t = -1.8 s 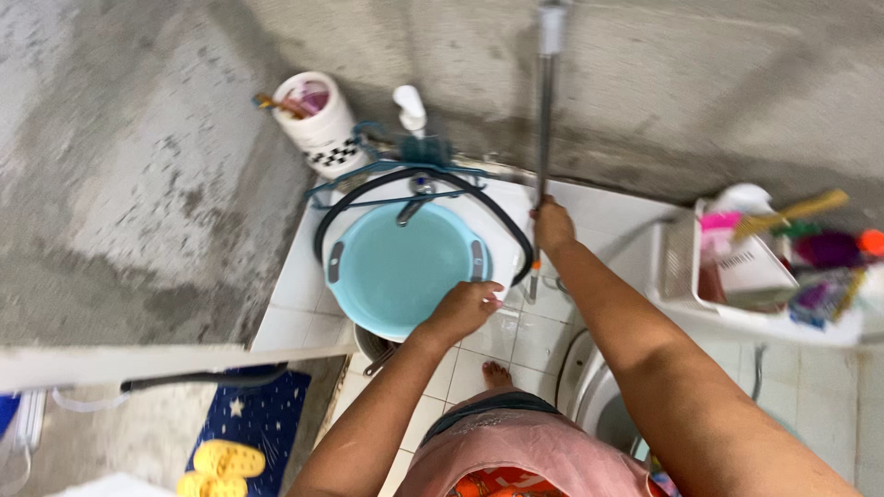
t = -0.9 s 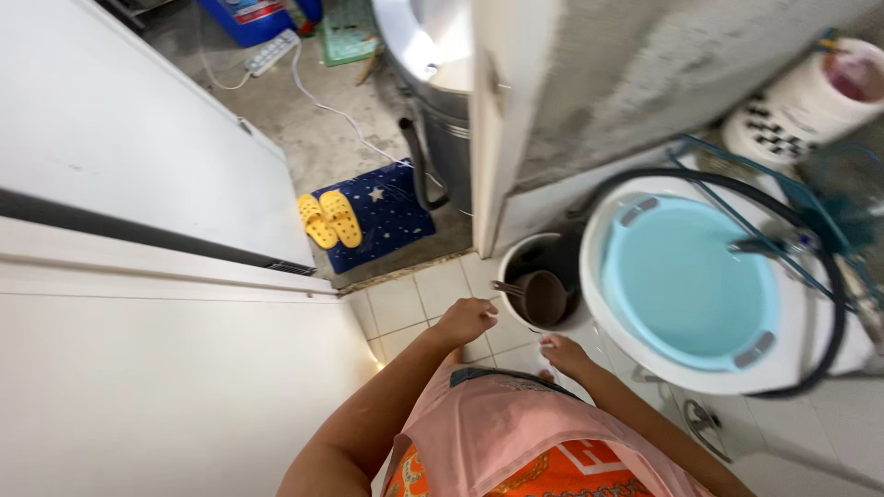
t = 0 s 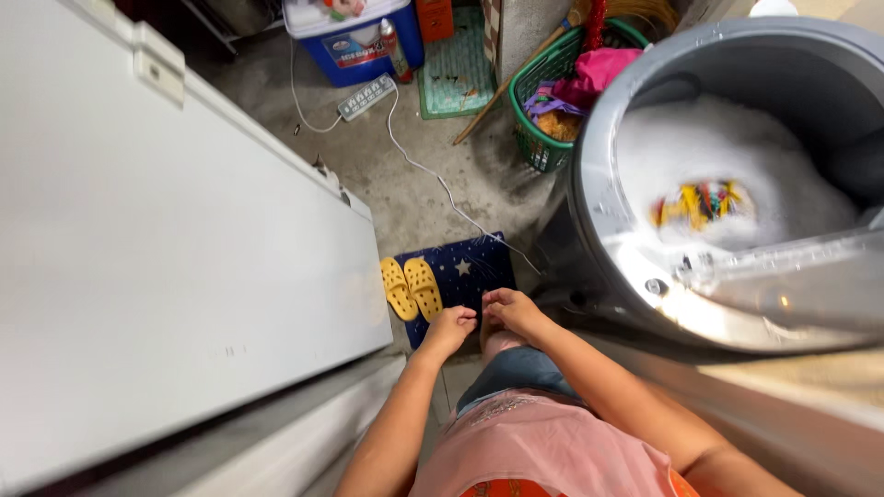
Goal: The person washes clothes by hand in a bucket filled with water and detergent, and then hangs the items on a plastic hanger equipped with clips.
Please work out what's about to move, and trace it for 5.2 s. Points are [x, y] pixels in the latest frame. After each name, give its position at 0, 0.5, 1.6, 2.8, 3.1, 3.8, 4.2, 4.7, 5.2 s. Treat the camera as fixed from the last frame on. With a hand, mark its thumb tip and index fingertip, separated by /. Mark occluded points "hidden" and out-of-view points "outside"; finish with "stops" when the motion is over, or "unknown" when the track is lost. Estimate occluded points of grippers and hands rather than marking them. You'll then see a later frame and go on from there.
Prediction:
green plastic clip hanger: hidden hidden hidden [558, 93] [564, 94] [603, 84] [651, 83] [581, 109] [508, 197]
small purple striped bag: [550, 99] [550, 99] [550, 99] [549, 101] [546, 99] [548, 100] [550, 100] [563, 104] [561, 117]
left hand: [474, 322]/[473, 314] [450, 236]/[451, 231] [498, 111]/[501, 110] [561, 82]/[568, 81] [564, 84]/[562, 80] [573, 65]/[571, 62] [547, 73]/[554, 73] [568, 91]/[576, 95] [524, 109]/[526, 114]
right hand: [489, 309]/[484, 302] [478, 204]/[473, 201] [531, 88]/[532, 87] [554, 124]/[557, 126] [560, 111]/[555, 109] [573, 92]/[565, 100] [601, 78]/[592, 85] [548, 100]/[544, 106] [489, 186]/[482, 194]

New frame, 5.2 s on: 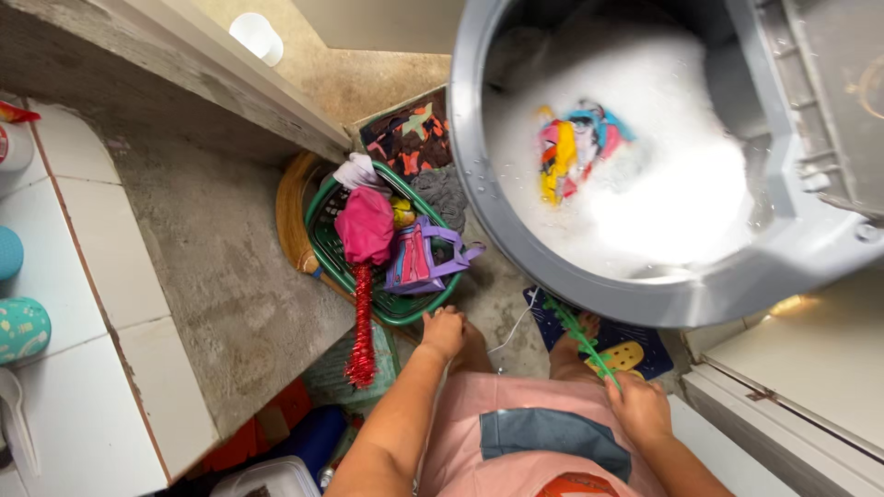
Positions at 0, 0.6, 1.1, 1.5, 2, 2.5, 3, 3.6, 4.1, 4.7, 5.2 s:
green plastic clip hanger: [580, 338] [719, 350] [881, 331] outside outside outside stops
left hand: [462, 330]/[463, 325] [640, 357]/[635, 355] [804, 378]/[801, 363] outside outside outside outside outside outside outside outside
right hand: [608, 383]/[615, 387] [757, 369]/[753, 377] outside outside outside outside outside outside outside outside outside

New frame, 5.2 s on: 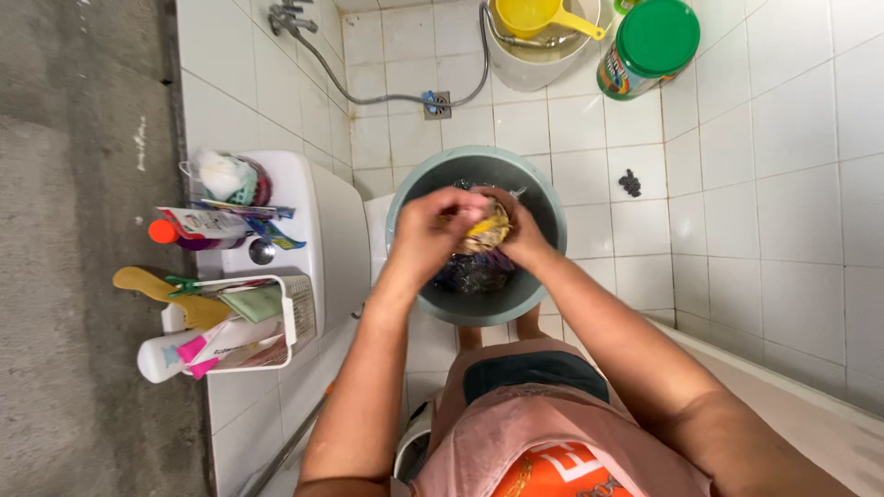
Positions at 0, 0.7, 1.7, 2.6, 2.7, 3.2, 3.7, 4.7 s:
yellow floral garment: [482, 228] [494, 229] [512, 250] [695, 384] [696, 386] [738, 399] [727, 404] [771, 429]
left hand: [475, 212]/[480, 204] [505, 237]/[518, 221] [510, 272]/[492, 233] [650, 361]/[667, 331] [657, 339]/[660, 329] [674, 346]/[704, 363] [655, 334]/[683, 331] [669, 372]/[727, 381]
right hand: [472, 235]/[479, 187] [483, 198]/[477, 174] [521, 192]/[518, 207] [739, 382]/[761, 347] [741, 379]/[743, 347] [743, 402]/[783, 377] [728, 424]/[770, 398] [726, 454]/[831, 443]

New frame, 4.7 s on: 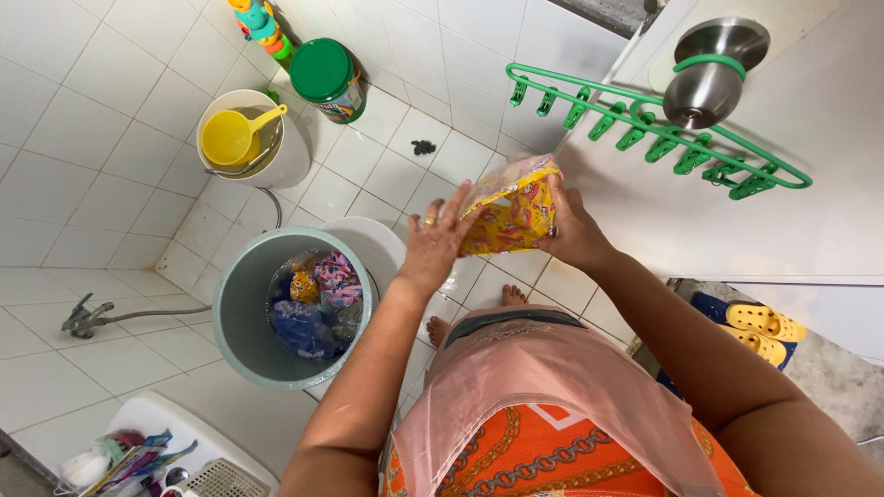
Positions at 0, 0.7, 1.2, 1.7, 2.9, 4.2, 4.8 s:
green plastic clip hanger: [652, 131] [652, 131] [652, 131] [652, 131] [648, 136] [564, 164] [564, 164]
yellow floral garment: [511, 207] [525, 214] [511, 212] [526, 207] [532, 170] [531, 195] [531, 195]
pink patterned garment: [337, 277] [337, 277] [337, 277] [337, 277] [337, 277] [352, 296] [269, 253]
left hand: [449, 244]/[477, 210] [487, 233]/[480, 215] [476, 243]/[463, 217] [525, 110]/[511, 53] [517, 130]/[515, 120] [350, 297]/[347, 293] [232, 286]/[235, 278]
right hand: [539, 244]/[560, 171] [563, 232]/[571, 183] [556, 211]/[562, 177] [524, 181]/[529, 179] [547, 147]/[541, 143] [410, 269]/[415, 259] [298, 261]/[294, 249]

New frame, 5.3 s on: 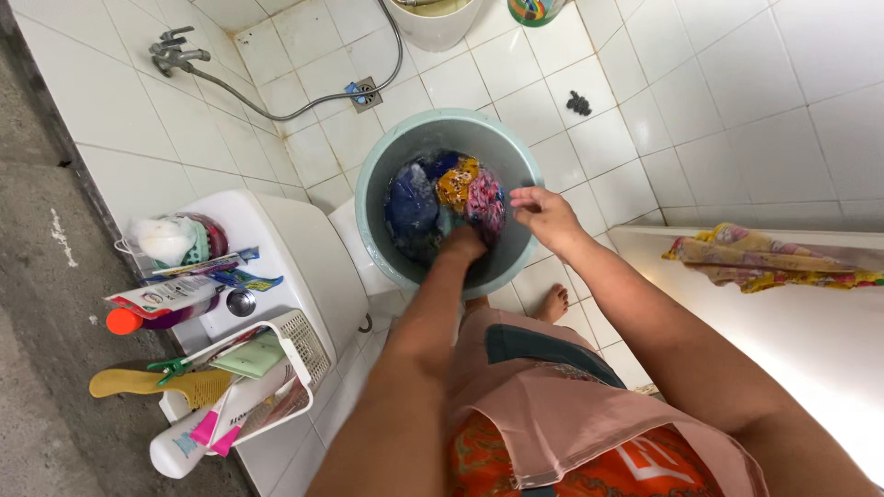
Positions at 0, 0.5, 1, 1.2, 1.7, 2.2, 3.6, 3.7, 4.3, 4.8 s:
teal floral garment: hidden [466, 171] [458, 195] [478, 202] [466, 181] [490, 188] [814, 343] [790, 332] [766, 315] [874, 346]
left hand: [484, 242]/[470, 224] [437, 163]/[445, 158] [432, 182]/[457, 176] [456, 183]/[480, 177] [500, 217]/[483, 196] [505, 225]/[490, 226] [761, 216]/[776, 193] [781, 248]/[790, 239] [783, 282]/[786, 283] [842, 289]/outside
right hand: [516, 213]/[512, 195] [467, 214]/[466, 191] [444, 192]/[460, 145] [460, 168]/[466, 146] [429, 166]/[440, 180] [477, 172]/[475, 189] [815, 318]/[782, 276] [807, 295]/[765, 266] [768, 319]/[784, 288] [808, 341]/[856, 344]

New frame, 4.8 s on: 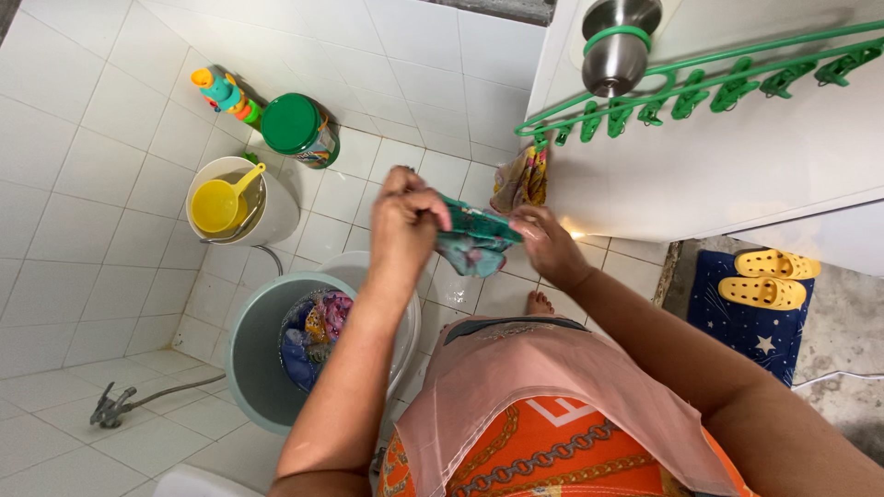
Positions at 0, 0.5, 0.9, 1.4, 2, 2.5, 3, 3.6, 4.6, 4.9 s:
green plastic clip hanger: [670, 91] [670, 91] [670, 91] [670, 84] [636, 108] [597, 124] [580, 103] [580, 103] hidden hidden
pink patterned garment: [334, 312] [334, 312] [334, 312] [334, 312] [334, 312] [334, 312] [334, 312] [334, 312] [334, 312] [302, 336]
teal floral garment: [472, 235] [526, 231] [663, 272] [745, 182] [713, 210] [679, 190] [646, 189] stops
left hand: [436, 219]/[453, 218] [468, 247]/[490, 231] [832, 165]/[830, 96] [820, 87]/[824, 58] [781, 111]/[779, 104] [733, 145]/[724, 125] [613, 194]/[598, 168] [329, 337]/[328, 332] [370, 337]/[363, 338] [303, 348]/[294, 341]
right hand: [517, 233]/[521, 217] [609, 220]/[621, 190] [702, 216]/[700, 213] [870, 150]/[882, 144] [855, 146]/[863, 141] [789, 141]/[791, 135] [642, 239]/[672, 205] [451, 300]/[443, 288] [392, 331]/[389, 319] [338, 357]/[304, 309]

